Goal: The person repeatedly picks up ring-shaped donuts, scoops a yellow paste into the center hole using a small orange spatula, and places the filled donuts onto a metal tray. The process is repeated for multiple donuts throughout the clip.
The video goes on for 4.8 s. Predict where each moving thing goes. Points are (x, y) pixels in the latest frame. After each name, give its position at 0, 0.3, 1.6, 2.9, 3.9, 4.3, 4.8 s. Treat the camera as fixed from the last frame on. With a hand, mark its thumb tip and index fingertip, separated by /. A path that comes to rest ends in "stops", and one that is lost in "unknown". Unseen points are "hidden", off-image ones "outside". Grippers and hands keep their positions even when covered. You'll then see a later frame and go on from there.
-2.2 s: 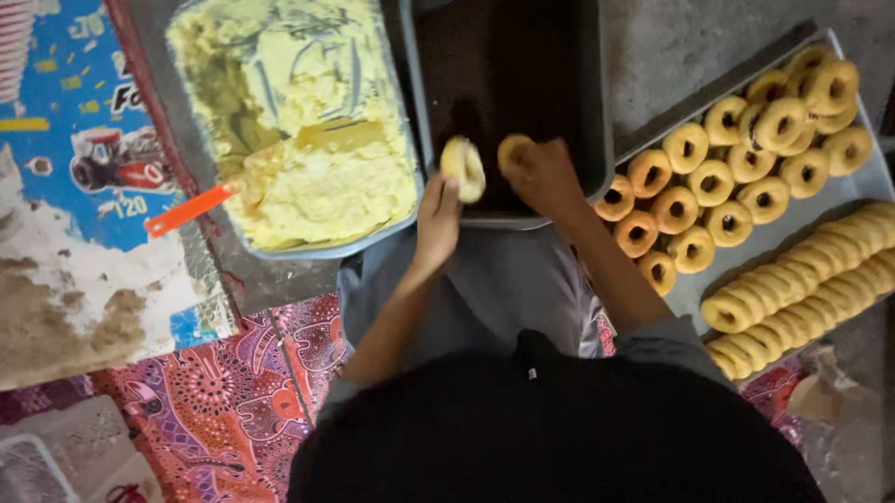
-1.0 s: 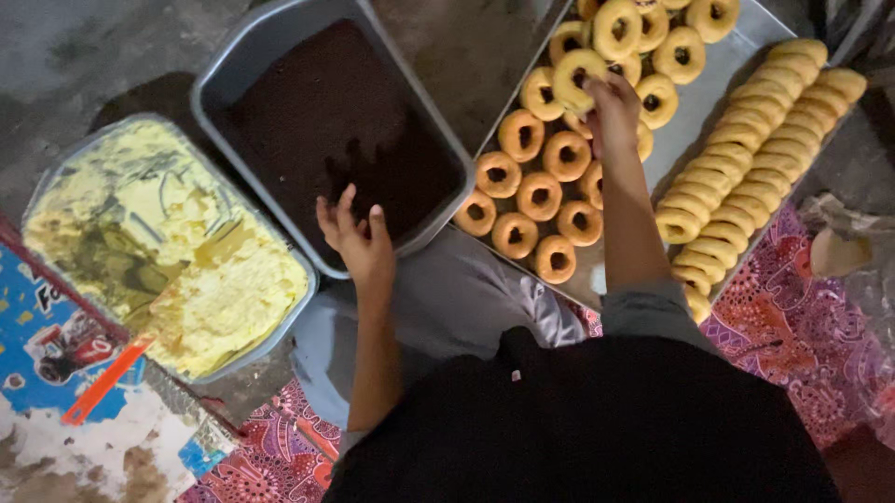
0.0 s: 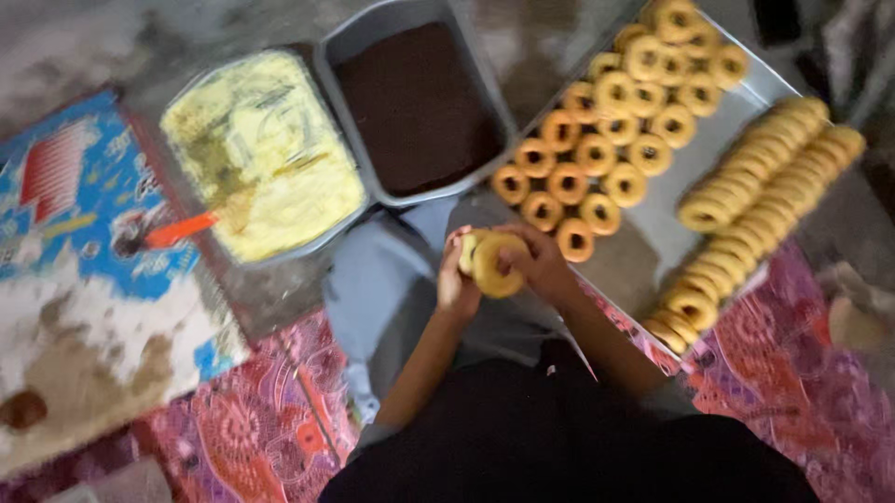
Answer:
golden ring donut: (499, 264) (290, 325) (228, 281) (424, 129) (584, 118) stops
golden ring donut: (471, 253) (355, 306) (320, 289) (422, 158) hidden hidden hidden
golden ring donut: hidden hidden hidden hidden (644, 187) (401, 263) (241, 249)
golden ring donut: hidden hidden hidden hidden hidden (397, 276) (313, 320)
left hand: (455, 238)/(468, 227) (337, 304)/(339, 286) (302, 308)/(315, 278) (403, 175)/(410, 168) (462, 190)/(477, 180) (373, 267)/(391, 242) (278, 331)/(300, 301)
right hand: (491, 258)/(492, 233) (368, 315)/(350, 291) (327, 291)/(307, 271) (453, 144)/(458, 129) (603, 214)/(628, 183) (415, 270)/(408, 246) (279, 247)/(261, 238)

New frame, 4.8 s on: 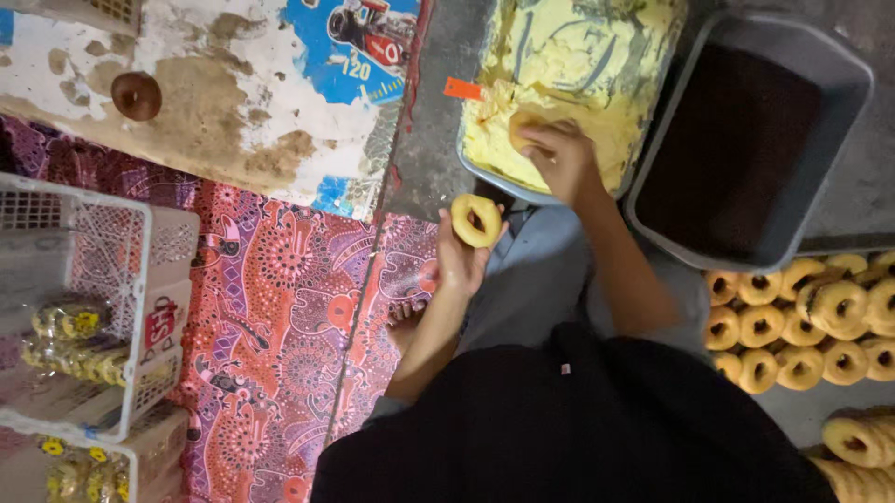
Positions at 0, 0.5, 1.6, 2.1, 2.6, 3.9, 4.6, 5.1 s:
golden ring donut: (530, 131) (498, 164) (700, 190) (695, 175) (746, 246) (794, 285) stops
golden ring donut: (475, 221) (480, 196) (686, 156) (657, 187) hidden hidden hidden hidden
golden ring donut: hidden hidden hidden hidden hidden (630, 266) (501, 117) (535, 88)
golden ring donut: hidden hidden hidden hidden hidden (558, 243) (461, 187) (479, 179)
left hand: (441, 205)/(476, 195) (453, 190)/(479, 176) (677, 172)/(672, 160) (649, 168)/(664, 170) (607, 154)/(606, 144) (550, 227)/(568, 214) (419, 177)/(457, 162) (440, 174)/(471, 159)
right hand: (528, 146)/(526, 126) (511, 194)/(503, 178) (706, 205)/(711, 194) (715, 188)/(747, 170) (751, 251)/(744, 250) (598, 264)/(610, 248) (505, 151)/(499, 129) (523, 131)/(517, 106)

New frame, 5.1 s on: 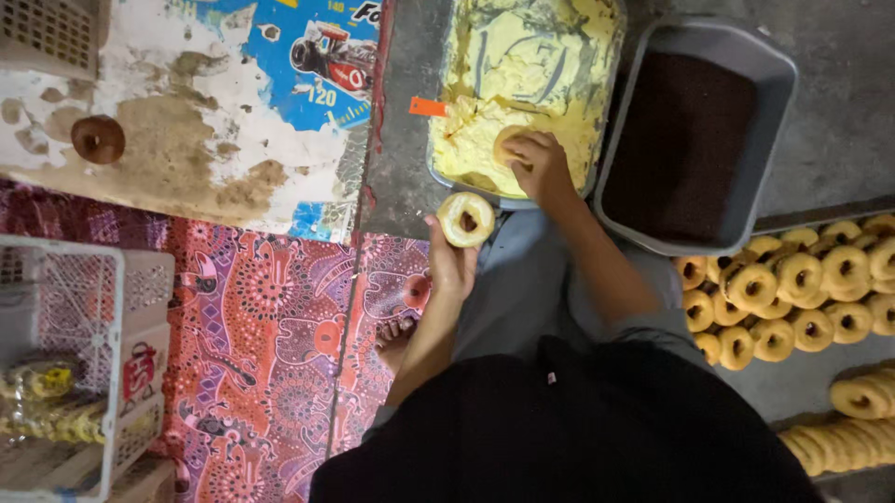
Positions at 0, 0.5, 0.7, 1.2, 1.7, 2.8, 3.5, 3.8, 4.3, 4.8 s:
golden ring donut: (515, 145) (633, 199) (701, 199) (701, 193) (724, 271) (726, 288) stops
golden ring donut: (466, 219) (563, 230) (647, 180) (629, 207) hidden hidden hidden hidden hidden hidden
golden ring donut: hidden hidden hidden hidden hidden (845, 313) (507, 231) (523, 145) (483, 208) (553, 208)
golden ring donut: hidden hidden hidden hidden hidden hidden (485, 274) (472, 245) (474, 233) (519, 235)
left hand: (428, 219)/(456, 202) (542, 218)/(562, 209) (638, 203)/(639, 176) (621, 195)/(639, 194) (558, 245)/(556, 234) (590, 271)/(579, 243) (466, 263)/(470, 249) (439, 238)/(465, 227) (450, 234)/(468, 217) (499, 231)/(519, 220)
right hand: (504, 175)/(496, 154) (616, 219)/(622, 202) (679, 217)/(686, 203) (681, 215)/(709, 199) (701, 275)/(704, 271) (784, 318)/(824, 309) (520, 233)/(522, 215) (524, 173)/(521, 155) (509, 218)/(500, 206) (569, 235)/(566, 221)

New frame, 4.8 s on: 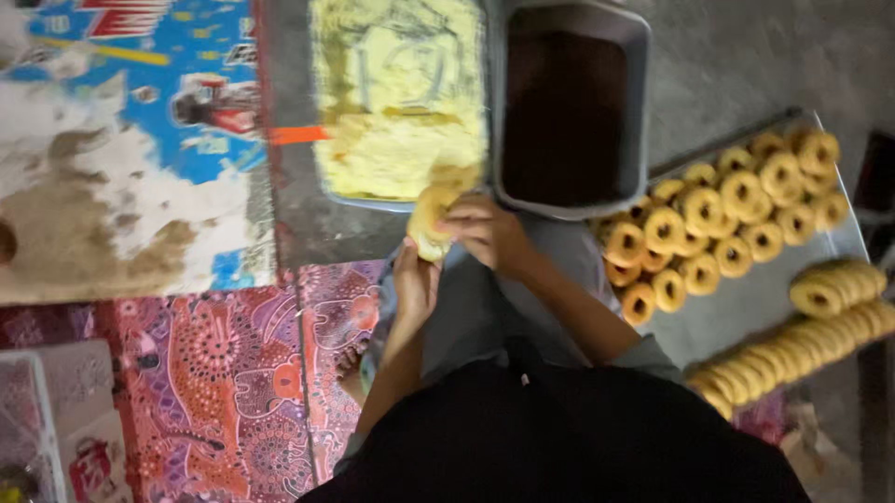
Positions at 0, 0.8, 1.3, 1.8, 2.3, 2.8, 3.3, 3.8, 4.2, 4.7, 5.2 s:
golden ring donut: (436, 210) (583, 135) (679, 281) (659, 315) stops
golden ring donut: (429, 239) (552, 157) hidden hidden hidden hidden hidden hidden hidden hidden hidden
golden ring donut: hidden hidden hidden hidden (745, 232) (494, 237) (372, 145) (392, 152) (419, 200) (598, 151) (583, 150)
golden ring donut: hidden hidden hidden hidden hidden (460, 245) (375, 238) (387, 230) (408, 228) (539, 148) (554, 167)
left hand: (407, 240)/(426, 224) (522, 156)/(538, 153) (516, 156)/(509, 139) (507, 168)/(500, 152) (582, 209)/(589, 207) (437, 235)/(449, 226) (341, 252)/(365, 229) (357, 237)/(377, 216) (389, 233)/(407, 215) (536, 154)/(529, 143) (535, 162)/(547, 161)
right hand: (470, 228)/(462, 216) (585, 166)/(597, 144) (651, 280)/(663, 272) (723, 262)/(752, 256) (700, 242)/(729, 231) (488, 267)/(489, 240) (404, 176)/(386, 162) (408, 195)/(390, 179) (450, 241)/(436, 225) (602, 165)/(595, 154) (592, 164)/(602, 144)

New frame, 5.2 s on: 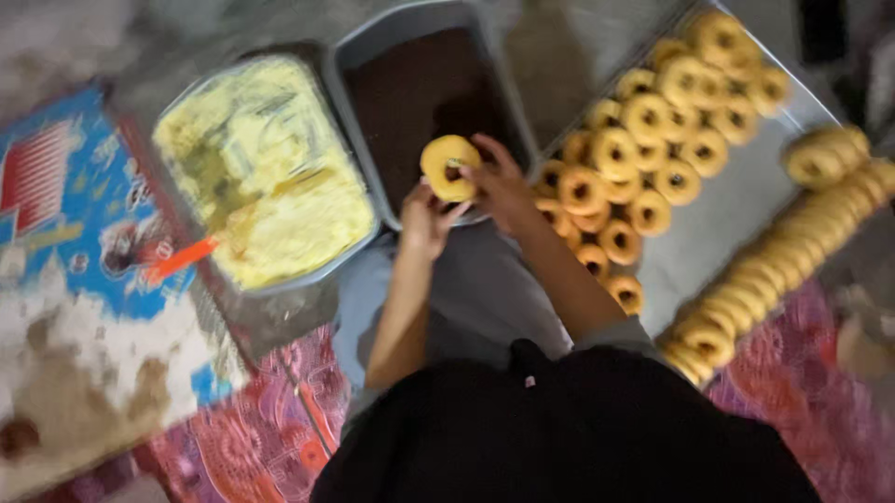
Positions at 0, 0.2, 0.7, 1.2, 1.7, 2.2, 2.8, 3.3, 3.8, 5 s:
golden ring donut: (450, 165) (573, 166) (649, 228) (644, 245) stops
golden ring donut: hidden hidden hidden (818, 120) (496, 259) (179, 314) (150, 385) (220, 336) (403, 184) (686, 197)
golden ring donut: hidden hidden hidden hidden (451, 274) (304, 339) (306, 311) (331, 294) (400, 182) hidden
left hand: (430, 180)/(444, 171) (425, 180)/(403, 164) (405, 192)/(391, 178) (453, 181)/(443, 172) (422, 262)/(451, 234) (272, 356)/(295, 323) (276, 327)/(292, 294) (304, 303)/(323, 277) (401, 189)/(392, 179) (362, 242)/(355, 240)
right hand: (472, 170)/(480, 140) (575, 180)/(581, 163) (660, 215)/(671, 205) (771, 130)/(788, 122) (464, 263)/(464, 249) (283, 263)/(261, 257) (295, 301)/(265, 294) (350, 298)/(328, 290) (468, 176)/(458, 163) (655, 210)/(666, 202)

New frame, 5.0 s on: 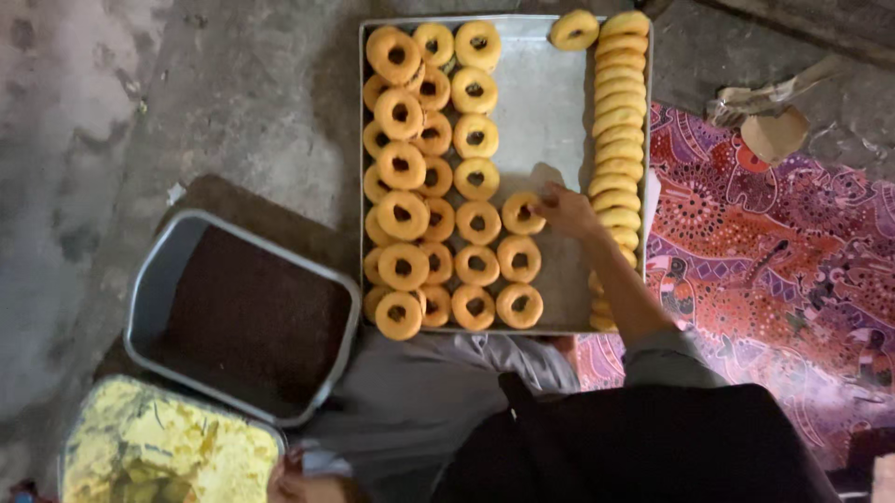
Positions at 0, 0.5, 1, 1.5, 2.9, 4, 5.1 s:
golden ring donut: (524, 212) (537, 226) stops
golden ring donut: (575, 31) (572, 50) (590, 136) (618, 311) outside outside outside
left hand: (292, 429)/(291, 426) (342, 440)/(346, 451) (357, 479)/(364, 492) outside outside outside outside
right hand: (538, 207)/(546, 190) (564, 68)/(595, 26) (601, 150)/(608, 135) (621, 293)/(618, 264) outside outside (249, 484)/(224, 492)

